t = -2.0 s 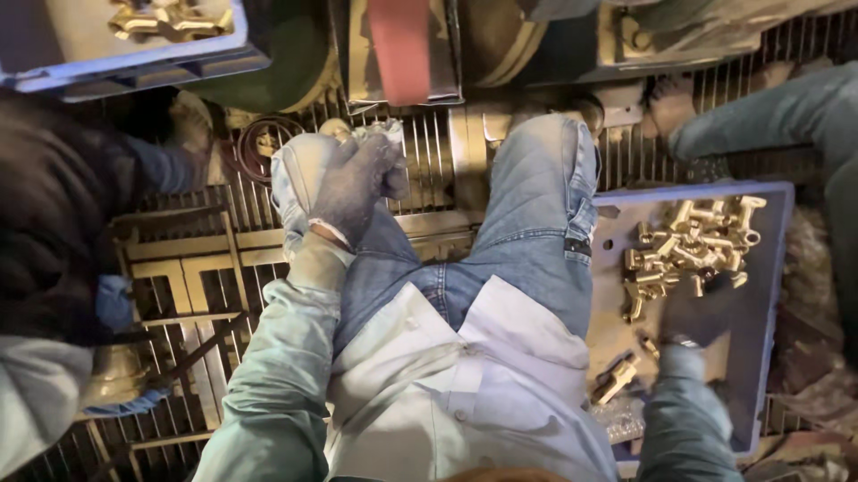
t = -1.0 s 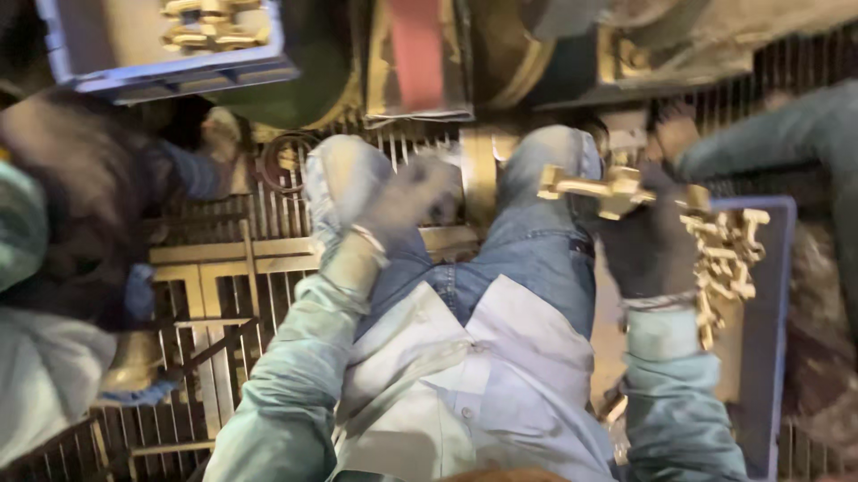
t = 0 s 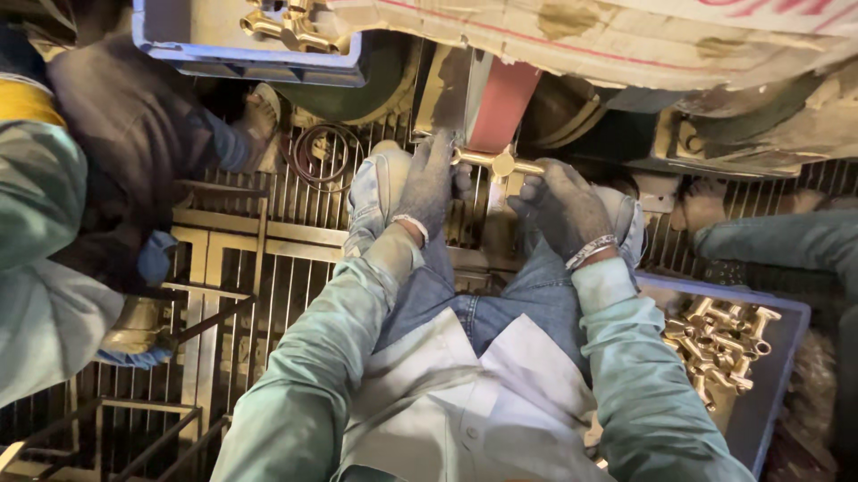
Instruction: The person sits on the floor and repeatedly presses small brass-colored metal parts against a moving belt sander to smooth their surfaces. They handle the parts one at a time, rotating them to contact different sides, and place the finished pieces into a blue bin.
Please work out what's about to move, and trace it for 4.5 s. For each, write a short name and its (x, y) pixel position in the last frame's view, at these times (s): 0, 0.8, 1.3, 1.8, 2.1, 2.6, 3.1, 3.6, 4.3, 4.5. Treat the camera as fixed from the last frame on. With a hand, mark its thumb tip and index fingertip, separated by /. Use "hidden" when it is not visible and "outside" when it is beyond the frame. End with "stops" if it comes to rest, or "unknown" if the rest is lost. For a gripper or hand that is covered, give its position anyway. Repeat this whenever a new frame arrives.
brass cross-shaped faucet body: (503, 165) (509, 173) (514, 172) (465, 168) (463, 161) (454, 165) (456, 160) (463, 189) (497, 167) (499, 168)
left hand: (443, 131)/(459, 145) (471, 145)/(490, 155) (477, 145)/(500, 149) (411, 163)/(421, 166) (415, 155)/(421, 159) (441, 168)/(430, 155) (473, 164)/(446, 152) (414, 182)/(418, 181) (450, 128)/(466, 143) (449, 132)/(458, 144)
right hand: (555, 168)/(544, 163) (518, 180)/(526, 172) (548, 171)/(551, 173) (523, 164)/(507, 162) (519, 151)/(496, 156) (457, 186)/(467, 187) (442, 148)/(419, 148) (514, 180)/(495, 175) (547, 170)/(539, 161) (547, 169)/(535, 167)

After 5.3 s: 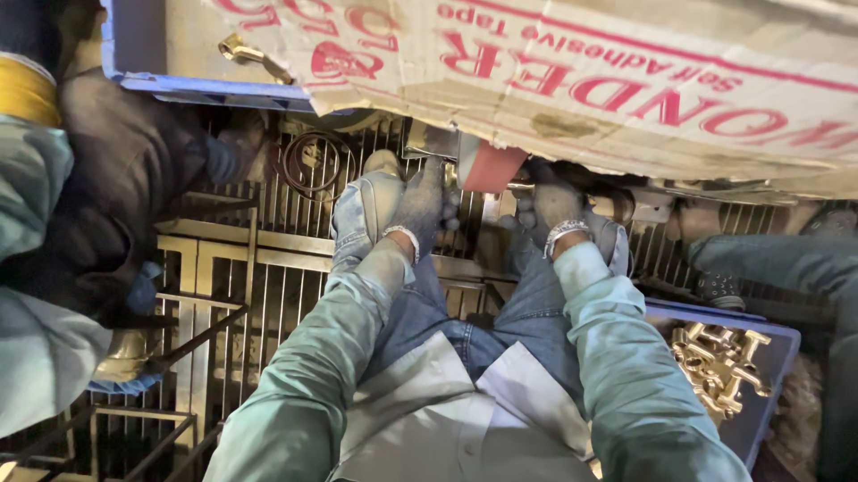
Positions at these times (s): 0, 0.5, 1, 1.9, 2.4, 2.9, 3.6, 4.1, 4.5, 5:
brass cross-shaped faucet body: (499, 190) (504, 198) (472, 217) (451, 184) (447, 176) (452, 186) (509, 251) (499, 212) (492, 198) (493, 195)
left hand: (432, 158)/(447, 175) (453, 177)/(447, 168) (419, 213)/(418, 183) (406, 173)/(407, 172) (405, 151)/(412, 171) (401, 169)/(410, 171) (425, 223)/(441, 225) (439, 174)/(464, 195) (443, 159)/(468, 172) (432, 157)/(453, 173)
right hand: (532, 156)/(524, 154) (556, 180)/(533, 180) (530, 206)/(508, 203) (497, 164)/(480, 173) (498, 171)/(486, 176) (510, 181)/(492, 193) (481, 292)/(482, 276) (552, 213)/(535, 208) (536, 200)/(529, 194) (525, 188)/(524, 177)

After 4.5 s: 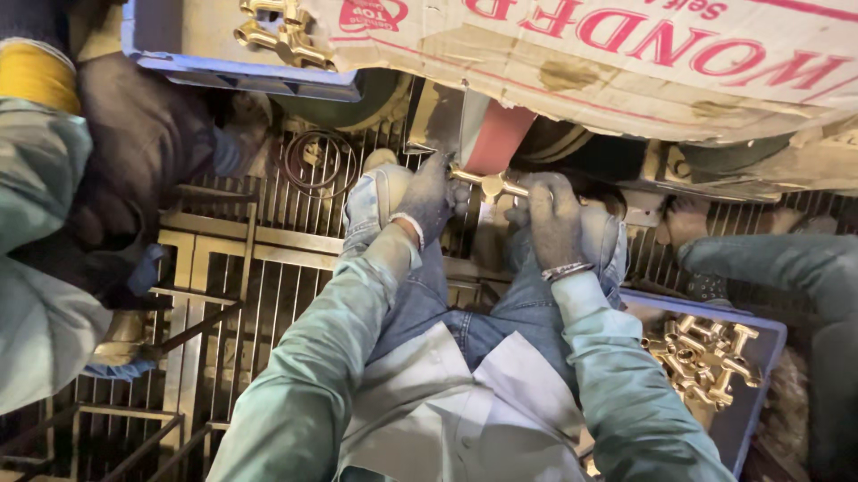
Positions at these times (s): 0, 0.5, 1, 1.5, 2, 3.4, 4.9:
brass cross-shaped faucet body: (492, 186) (492, 185) (496, 183) (513, 214) (455, 188) (449, 170) (490, 181)
left hand: (446, 148)/(469, 162) (435, 147)/(455, 165) (443, 153)/(455, 171) (455, 233)/(450, 181) (410, 184)/(413, 186) (408, 141)/(416, 168) (485, 180)/(481, 181)
right hand: (535, 187)/(528, 182) (523, 177)/(522, 168) (537, 168)/(523, 168) (575, 221)/(554, 199) (512, 166)/(483, 180) (505, 160)/(489, 179) (490, 188)/(496, 165)

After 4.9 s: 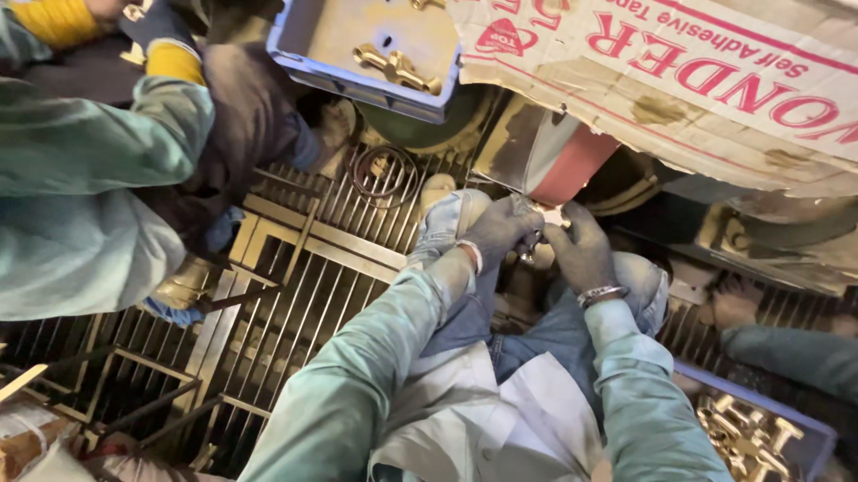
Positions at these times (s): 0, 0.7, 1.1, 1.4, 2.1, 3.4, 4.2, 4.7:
brass cross-shaped faucet body: (550, 217) (555, 224) (561, 230) (551, 293) (537, 221) (527, 217) (516, 260) (421, 89)
left hand: (545, 214)/(541, 216) (543, 221)/(541, 217) (547, 227)/(541, 220) (513, 219)/(515, 227) (503, 177)/(508, 193) (490, 182)/(494, 200) (501, 197)/(504, 197) (367, 67)/(394, 87)
right hand: (548, 224)/(557, 204) (566, 207)/(551, 221) (569, 214)/(550, 226) (570, 285)/(548, 271) (569, 224)/(565, 231) (558, 219)/(555, 223) (521, 302)/(538, 273) (523, 280)/(526, 269)

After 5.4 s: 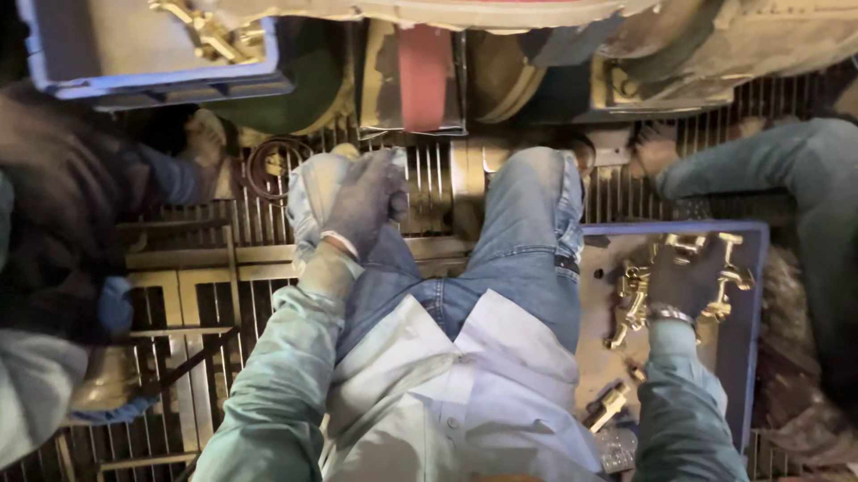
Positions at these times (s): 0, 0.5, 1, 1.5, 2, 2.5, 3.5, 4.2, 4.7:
brass cross-shaped faucet body: (627, 315) (642, 298) (684, 249) (436, 203) (438, 133) (419, 126) (417, 155) (384, 135) (388, 134)
left hand: (386, 154)/(393, 169) (396, 154)/(408, 174) (426, 175)/(440, 179) (392, 193)/(390, 193) (380, 123)/(398, 127) (395, 132)/(417, 135) (383, 159)/(397, 162) (360, 150)/(362, 147) (391, 155)/(367, 141)
right hand: (668, 239)/(727, 224) (610, 299)/(628, 297) (696, 235)/(657, 221) (486, 196)/(475, 164) (501, 137)/(484, 135) (489, 148)/(487, 139) (503, 158)/(487, 157) (458, 130)/(442, 134) (411, 177)/(424, 173)

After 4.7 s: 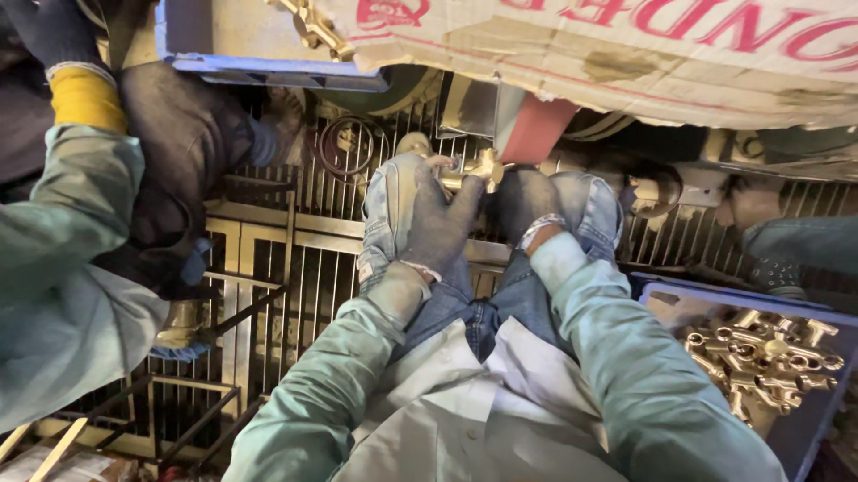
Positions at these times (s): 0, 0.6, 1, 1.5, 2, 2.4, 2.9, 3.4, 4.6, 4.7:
brass cross-shaped faucet body: (485, 170) (507, 207) (533, 175) (533, 173) (534, 172) (534, 170) (528, 194) (493, 164) (487, 159) (487, 160)
left hand: (478, 181)/(456, 161) (452, 196)/(456, 186) (478, 137)/(493, 149) (474, 139)/(487, 149) (468, 122)/(490, 151) (482, 138)/(490, 148) (480, 202)/(473, 163) (449, 164)/(448, 163) (439, 136)/(448, 145) (436, 140)/(445, 144)
right hand: (488, 195)/(501, 192) (552, 205)/(541, 194) (585, 180)/(571, 175) (580, 161)/(569, 168) (581, 130)/(563, 141) (588, 145)/(567, 155) (595, 194)/(570, 187) (548, 132)/(512, 156) (545, 148)/(526, 160) (551, 149)/(529, 167)

